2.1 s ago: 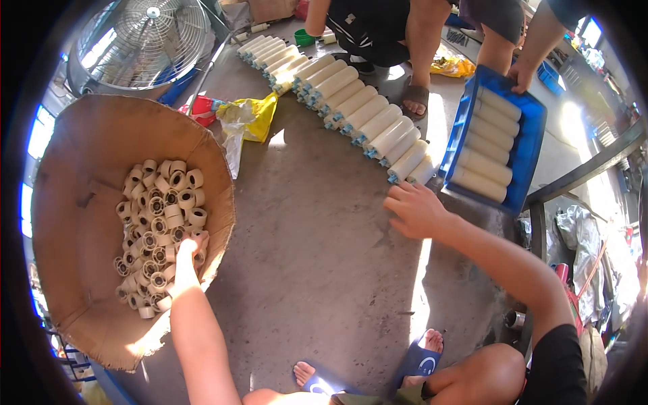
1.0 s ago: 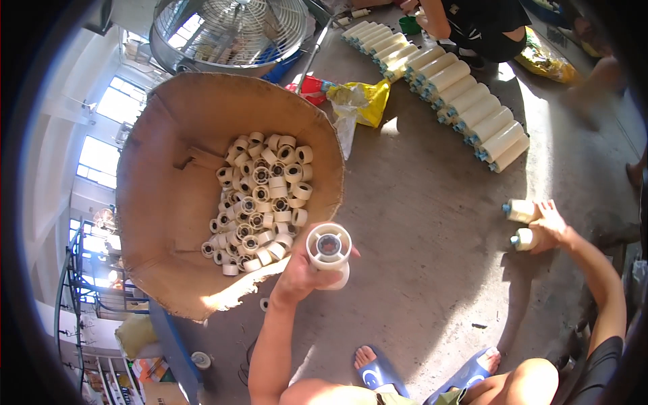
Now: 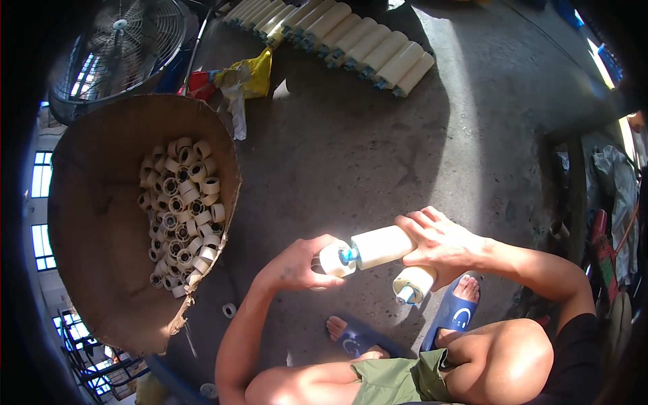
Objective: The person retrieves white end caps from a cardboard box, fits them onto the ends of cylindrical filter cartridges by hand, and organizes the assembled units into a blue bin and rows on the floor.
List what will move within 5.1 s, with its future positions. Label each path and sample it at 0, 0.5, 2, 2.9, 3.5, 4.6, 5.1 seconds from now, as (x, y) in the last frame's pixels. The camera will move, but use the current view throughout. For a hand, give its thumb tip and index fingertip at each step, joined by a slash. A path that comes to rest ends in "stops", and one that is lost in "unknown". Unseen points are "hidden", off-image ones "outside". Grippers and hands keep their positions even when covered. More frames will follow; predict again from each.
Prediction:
cream cylindrical cartridge: (386, 245) (393, 241) (387, 192) (505, 143) (504, 150) stops
cream cylindrical cartridge: (416, 280) (424, 281) (406, 233) (487, 164) (484, 158) stops
cream cylindrical cartridge: (399, 65) (399, 65) (399, 65) (399, 65) (401, 79) (409, 90) (396, 104)
cream cylindrical cartridge: (414, 75) (414, 75) (414, 75) (414, 75) (422, 88) (428, 106) (418, 128)
white end cap: (338, 258) (354, 245) (372, 180) hidden hidden hidden hidden
white end cap: (319, 264) (332, 251) (397, 214) hidden hidden hidden hidden
white end cap: hidden hidden hidden hidden hidden (192, 189) (251, 234)
white end cap: hidden hidden hidden hidden hidden (209, 200) (261, 261)
left hand: (342, 285)/(344, 255) (354, 268)/(349, 233) (353, 237)/(328, 198) (216, 196)/(206, 175) (210, 203)/(208, 193) (215, 197)/(204, 191) (227, 243)/(253, 225)
right hand: (432, 278)/(413, 264) (439, 287)/(419, 265) (405, 259)/(404, 214) (465, 130)/(481, 108) (441, 94)/(420, 85) (449, 118)/(431, 103) (439, 139)/(422, 120)

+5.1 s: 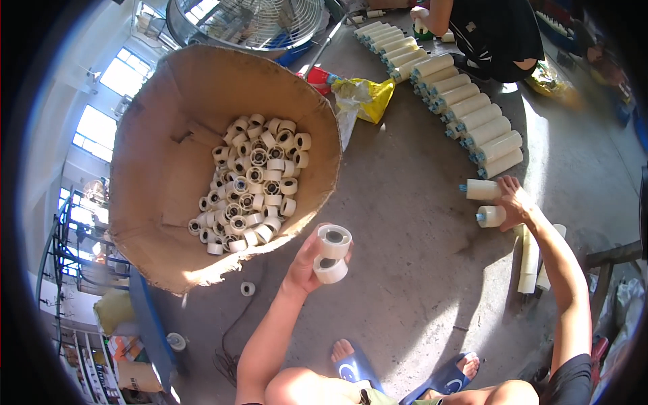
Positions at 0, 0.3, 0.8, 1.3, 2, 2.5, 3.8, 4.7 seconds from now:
cream cylindrical cartridge: (488, 189) (468, 222) (446, 262) (441, 266) (430, 271) (430, 278) (399, 300) (385, 294)
cream cylindrical cartridge: (496, 216) (470, 257) (439, 300) (430, 297) (420, 304) (419, 305) (397, 337) (402, 337)
white end cap: (333, 241) (353, 257) (379, 284) (391, 278) (403, 296) (407, 293) (379, 337) (408, 338)
white end cap: (330, 267) (346, 283) (369, 310) (374, 312) (376, 320) (381, 314) (352, 280) (372, 273)
left hand: (310, 238)/(336, 234) (337, 252)/(351, 242) (369, 264)/(384, 275) (376, 271)/(387, 274) (401, 307)/(400, 278) (412, 304)/(406, 281) (341, 248)/(355, 242) (353, 251)/(382, 229)
right hand: (503, 229)/(496, 208) (469, 277)/(471, 242) (426, 318)/(440, 281) (420, 317)/(435, 287) (415, 321)/(426, 292) (414, 323)/(424, 295) (405, 353)/(405, 324) (396, 352)/(399, 310)

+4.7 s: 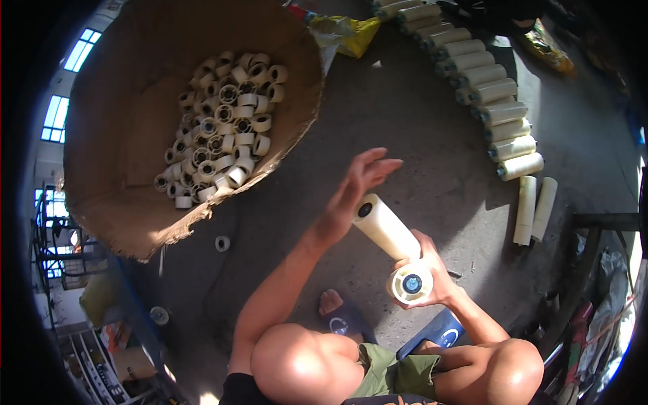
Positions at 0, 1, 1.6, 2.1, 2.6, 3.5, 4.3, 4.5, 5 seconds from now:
cream cylindrical cartridge: (391, 232) (565, 206) hidden hidden hidden hidden hidden hidden hidden
cream cylindrical cartridge: (411, 283) (555, 223) hidden hidden hidden hidden hidden hidden hidden
cream cylindrical cartridge: (513, 148) (513, 148) (512, 152) (513, 149) (500, 147) (494, 171) (458, 170) (448, 168) (428, 185)
cream cylindrical cartridge: (520, 166) (520, 166) (514, 169) (520, 171) (510, 171) (502, 199) (449, 202) (430, 202) (409, 219)
white end cap: hidden hidden hidden hidden hidden hidden (308, 77) (392, 182) (398, 206)
white end cap: hidden hidden hidden hidden hidden hidden (281, 107) (367, 198) (374, 215)
left hand: (358, 177)/(385, 157) (329, 214)/(333, 216) (276, 250)/(277, 250) (238, 257)/(234, 257) (239, 253)/(231, 248) (215, 135)/(213, 109) (295, 87)/(292, 75) (388, 194)/(383, 171) (396, 219)/(388, 199)
right hand: (400, 301)/(401, 253) (551, 215)/(561, 222) (517, 177)/(508, 156) (515, 188)/(506, 167) (472, 230)/(462, 206) (482, 231)/(469, 210) (452, 216)/(450, 189) (429, 215)/(435, 191) (409, 234)/(415, 209)

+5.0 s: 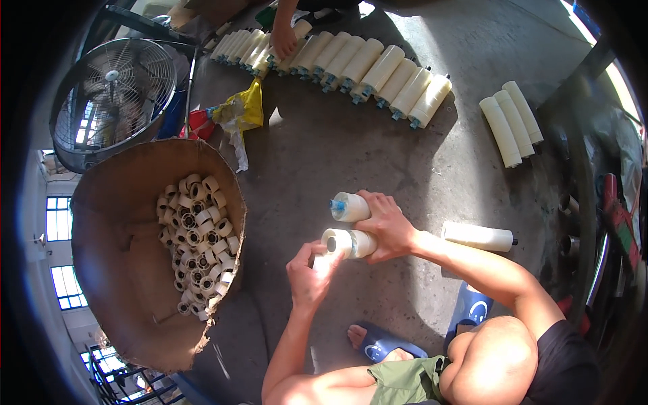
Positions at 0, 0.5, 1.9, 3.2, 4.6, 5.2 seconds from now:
cream cylindrical cartridge: (354, 208) (364, 216) (341, 241) (498, 138) hidden hidden
cream cylindrical cartridge: (361, 243) (369, 251) (351, 276) (487, 154) (470, 155) (470, 155)
cream cylindrical cartridge: (412, 92) (412, 92) (412, 92) (412, 92) (403, 109) (402, 123)
cream cylindrical cartridge: (430, 101) (430, 101) (430, 101) (430, 101) (425, 125) (411, 151)
white end cap: (336, 243) (347, 253) (337, 282) (464, 131) hidden hidden
white end cap: (321, 263) (335, 273) (317, 242) hidden hidden hidden
white end cap: hidden hidden hidden hidden (211, 194) (299, 219)
left hand: (341, 255)/(325, 243) (355, 264)/(340, 247) (331, 241)/(315, 231) (339, 254)/(342, 253) (229, 188)/(215, 189) (309, 237)/(294, 223)
right hand: (369, 254)/(358, 233) (375, 260)/(368, 241) (359, 279)/(350, 263) (471, 154)/(482, 140) (448, 125)/(424, 112) (428, 157)/(411, 142)

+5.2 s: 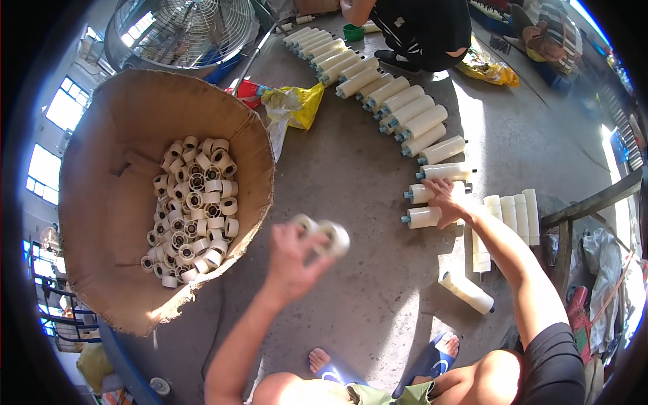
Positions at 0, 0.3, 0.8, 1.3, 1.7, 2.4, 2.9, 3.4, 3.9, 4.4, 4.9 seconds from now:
cream cylindrical cartridge: (433, 191) (422, 205) (421, 211) (420, 220) (420, 221) (422, 221) (382, 248) (374, 270) (401, 266) (393, 282) (371, 307)
cream cylindrical cartridge: (429, 217) (414, 230) (411, 235) (407, 243) (406, 245) (407, 244) (374, 275) (366, 300) (394, 289) (384, 309) (364, 337)
white end cap: (303, 229) (327, 285) (327, 283) (343, 285) (342, 289) (326, 291) (312, 278) (327, 292) (375, 255) (357, 293) (323, 332)
white end cap: (332, 239) (344, 292) (347, 296) (347, 296) (347, 296) (347, 296) (347, 296) (347, 296) (347, 296) (324, 272) (336, 290)
left hand: (322, 257)/(313, 238) (343, 308)/(345, 296) (330, 295)/(332, 276) (348, 291)/(340, 277) (348, 290)/(340, 280) (313, 273)/(330, 278) (302, 262)/(311, 263) (332, 286)/(319, 278) (334, 282)/(327, 271) (328, 281)/(319, 263) (334, 303)/(341, 273)
right hand: (436, 226)/(427, 208) (433, 238)/(425, 221) (425, 245)/(419, 223) (422, 254)/(416, 230) (419, 255)/(413, 232) (420, 254)/(416, 231) (387, 289)/(381, 261) (376, 316)/(371, 288) (392, 315)/(389, 279) (392, 339)/(386, 306) (380, 355)/(366, 327)

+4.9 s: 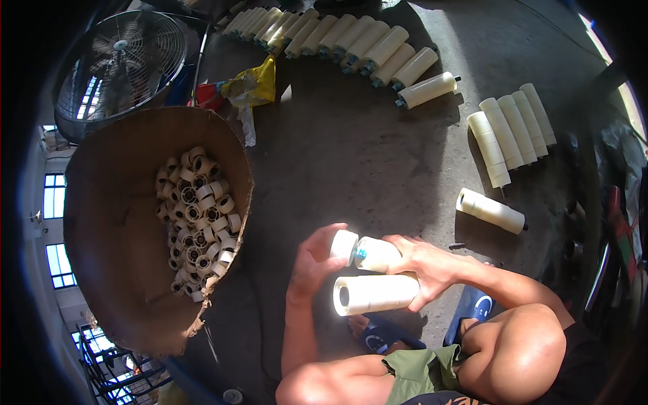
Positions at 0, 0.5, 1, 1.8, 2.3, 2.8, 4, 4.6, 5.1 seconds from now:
cream cylindrical cartridge: (491, 211) (491, 211) (491, 211) (491, 211) (470, 191) stops
cream cylindrical cartridge: (382, 255) (413, 210) (441, 163) (486, 137) stops
cream cylindrical cartridge: (380, 293) (403, 274) (465, 179) (515, 124) (499, 131) stops
cream cylindrical cartridge: (427, 90) (427, 90) (427, 90) (427, 90) (427, 90) (427, 90) (425, 97) (423, 108) (451, 152)
cream cylindrical cartridge: (415, 68) (415, 68) (415, 68) (415, 68) (415, 68) (415, 68) (411, 74) (412, 81) (408, 132)
white end cap: (345, 296) (372, 244) (453, 129) hidden hidden hidden hidden hidden hidden
white end cap: (343, 247) (350, 248) (437, 145) hidden hidden hidden hidden hidden hidden
handful of white end caps: hidden hidden hidden hidden hidden hidden (206, 205) (192, 205) (244, 225)
left hand: (347, 261)/(345, 226) (360, 264)/(366, 228) (326, 245)/(320, 223) (412, 369)/(430, 373) (401, 267)/(396, 251) (206, 205)/(199, 206) (219, 210)/(199, 194) (192, 204)/(187, 198) (215, 245)/(226, 210)
right hand: (413, 306)/(390, 278) (415, 308)/(391, 287) (465, 202)/(453, 189) (508, 159)/(517, 138) (468, 199)/(475, 186) (458, 181)/(465, 173) (444, 103)/(429, 86) (450, 115)/(436, 93) (447, 196)/(431, 146)

